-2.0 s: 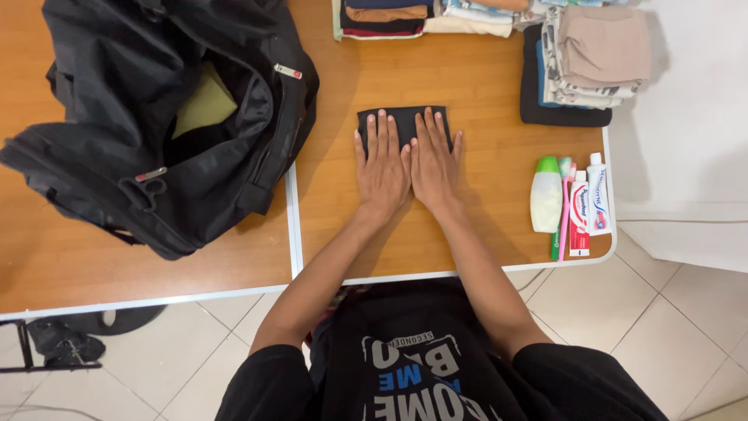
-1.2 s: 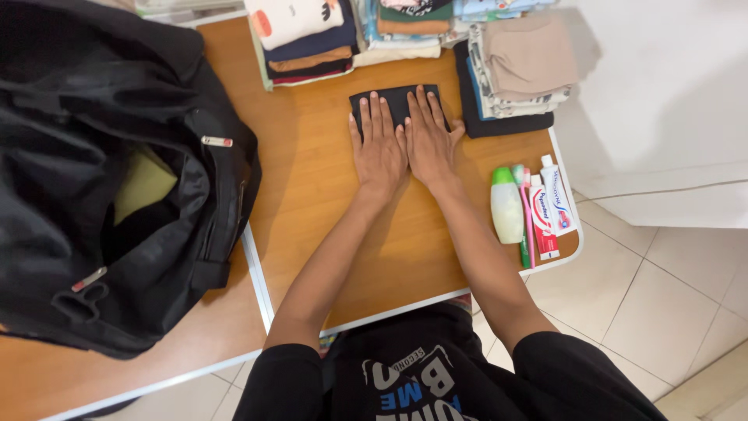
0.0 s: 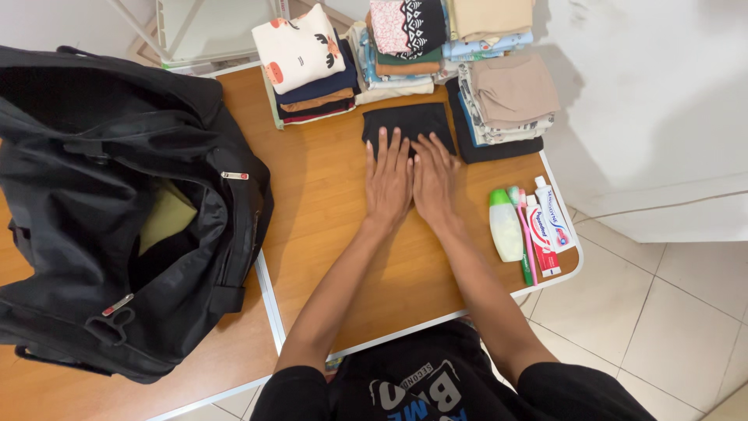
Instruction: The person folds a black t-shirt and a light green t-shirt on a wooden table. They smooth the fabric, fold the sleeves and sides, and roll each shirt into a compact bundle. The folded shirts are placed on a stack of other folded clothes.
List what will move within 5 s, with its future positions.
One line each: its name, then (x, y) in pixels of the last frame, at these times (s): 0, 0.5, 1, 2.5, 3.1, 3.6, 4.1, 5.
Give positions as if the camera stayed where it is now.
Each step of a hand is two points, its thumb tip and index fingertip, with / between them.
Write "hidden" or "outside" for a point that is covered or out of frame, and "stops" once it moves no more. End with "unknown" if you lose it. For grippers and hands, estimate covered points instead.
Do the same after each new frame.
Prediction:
black "Mama's Boy" baby onesie: (161, 257) (161, 257) (161, 257) (161, 257) (168, 282) (159, 276) (215, 251) (374, 226)
left hand: (410, 160)/(404, 138) (394, 209)/(387, 185) (396, 201)/(387, 175) (224, 281)/(178, 274) (215, 292)/(175, 297) (201, 296)/(168, 291) (225, 282)/(203, 267) (367, 256)/(357, 233)
right hand: (418, 158)/(415, 144) (400, 204)/(396, 184) (405, 199)/(402, 177) (197, 266)/(178, 260) (178, 283)/(158, 260) (153, 269)/(147, 259) (237, 219)/(236, 210) (398, 215)/(391, 213)

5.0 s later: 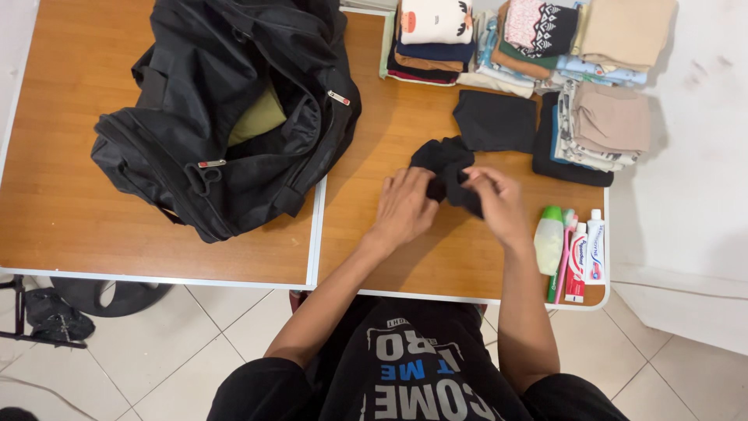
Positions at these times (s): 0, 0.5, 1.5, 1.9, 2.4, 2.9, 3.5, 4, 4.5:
black "Mama's Boy" baby onesie: (448, 175) (442, 190) (435, 196) (433, 199) (428, 198) (434, 200) (437, 211) (434, 220) (434, 220)
left hand: (431, 200)/(430, 176) (417, 194)/(413, 195) (398, 194)/(384, 176) (427, 169)/(423, 153) (380, 169)/(365, 160) (416, 186)/(401, 160) (427, 235)/(422, 191) (434, 263)/(431, 217) (406, 232)/(418, 205)
right hand: (474, 174)/(466, 172) (455, 203)/(453, 193) (477, 202)/(491, 195) (466, 187)/(465, 176) (473, 205)/(477, 190) (470, 190)/(491, 173) (475, 186)/(494, 167) (436, 247)/(441, 222) (448, 209)/(449, 189)

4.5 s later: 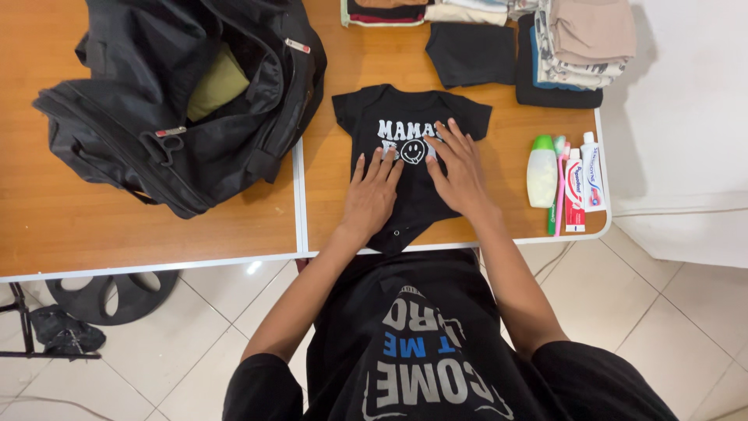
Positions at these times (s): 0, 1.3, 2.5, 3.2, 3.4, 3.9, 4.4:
left hand: (390, 189)/(398, 159) (364, 194)/(345, 188) (394, 148)/(387, 120) (396, 153)/(386, 118) (395, 153)/(384, 119) (379, 156)/(363, 123) (371, 156)/(358, 128)
right hand: (428, 157)/(426, 137) (427, 153)/(431, 125) (398, 148)/(397, 122) (445, 137)/(458, 108) (446, 136)/(458, 111) (408, 166)/(413, 133) (418, 154)/(419, 132)

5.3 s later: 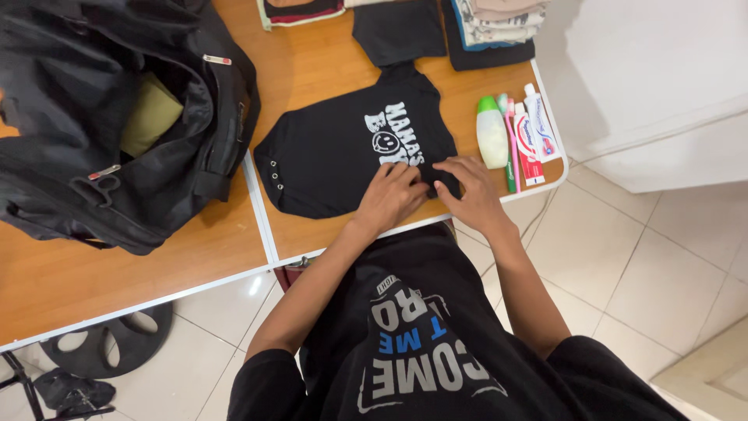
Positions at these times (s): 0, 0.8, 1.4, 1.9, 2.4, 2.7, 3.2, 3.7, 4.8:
left hand: (423, 198)/(425, 190) (426, 185)/(420, 165) (419, 182)/(418, 159) (411, 177)/(400, 148) (413, 179)/(398, 146) (417, 178)/(398, 146) (414, 173)/(391, 145) (406, 119)/(391, 98) (392, 96)/(391, 86)
right hand: (435, 185)/(437, 167) (445, 167)/(445, 153) (441, 168)/(437, 154) (422, 188)/(418, 162) (425, 184)/(425, 153) (422, 186)/(420, 154) (421, 160)/(421, 139) (417, 87)/(419, 67) (412, 92)/(407, 72)

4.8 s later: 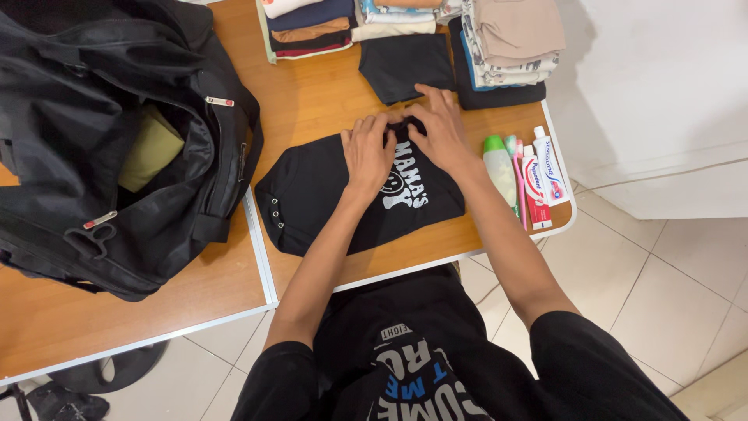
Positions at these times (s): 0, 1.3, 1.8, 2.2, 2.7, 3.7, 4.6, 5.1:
left hand: (392, 133)/(391, 124) (387, 149)/(386, 126) (386, 155)/(385, 126) (386, 158)/(375, 126) (345, 173)/(326, 141) (355, 213)/(341, 179) (371, 255)/(366, 222) (360, 243)/(362, 237)
right hand: (412, 129)/(407, 110) (405, 149)/(397, 120) (400, 151)/(396, 118) (388, 154)/(390, 119) (386, 158)/(388, 119) (350, 195)/(351, 158) (368, 226)/(364, 196) (403, 227)/(392, 206)

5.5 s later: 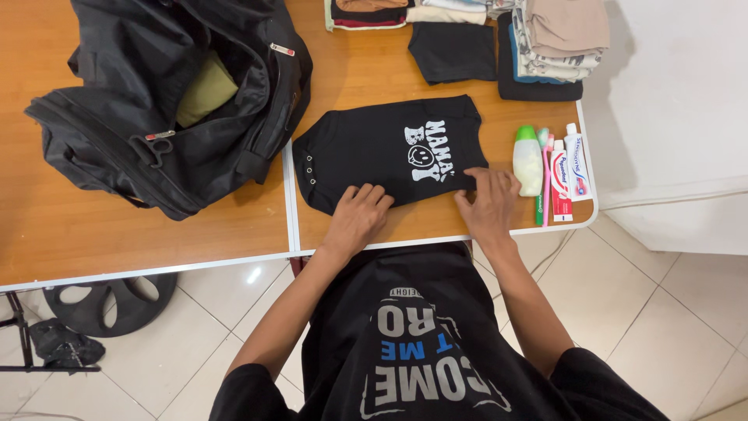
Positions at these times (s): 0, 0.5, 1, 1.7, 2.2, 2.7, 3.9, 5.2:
black "Mama's Boy" baby onesie: (392, 152) (390, 151) (391, 147) (399, 139) (398, 136) stops
left hand: (381, 211)/(386, 205) (365, 207)/(369, 196) (350, 162)/(352, 153) (345, 123)/(346, 120) (346, 119)/(344, 118) (346, 121)/(343, 119) (320, 160)/(305, 141) (340, 161)/(339, 142)
right hand: (465, 189)/(470, 174) (478, 184)/(473, 171) (473, 140)/(471, 132) (461, 104)/(461, 102) (456, 103)/(454, 99) (430, 107)/(431, 95) (359, 136)/(353, 118) (344, 125)/(346, 116)

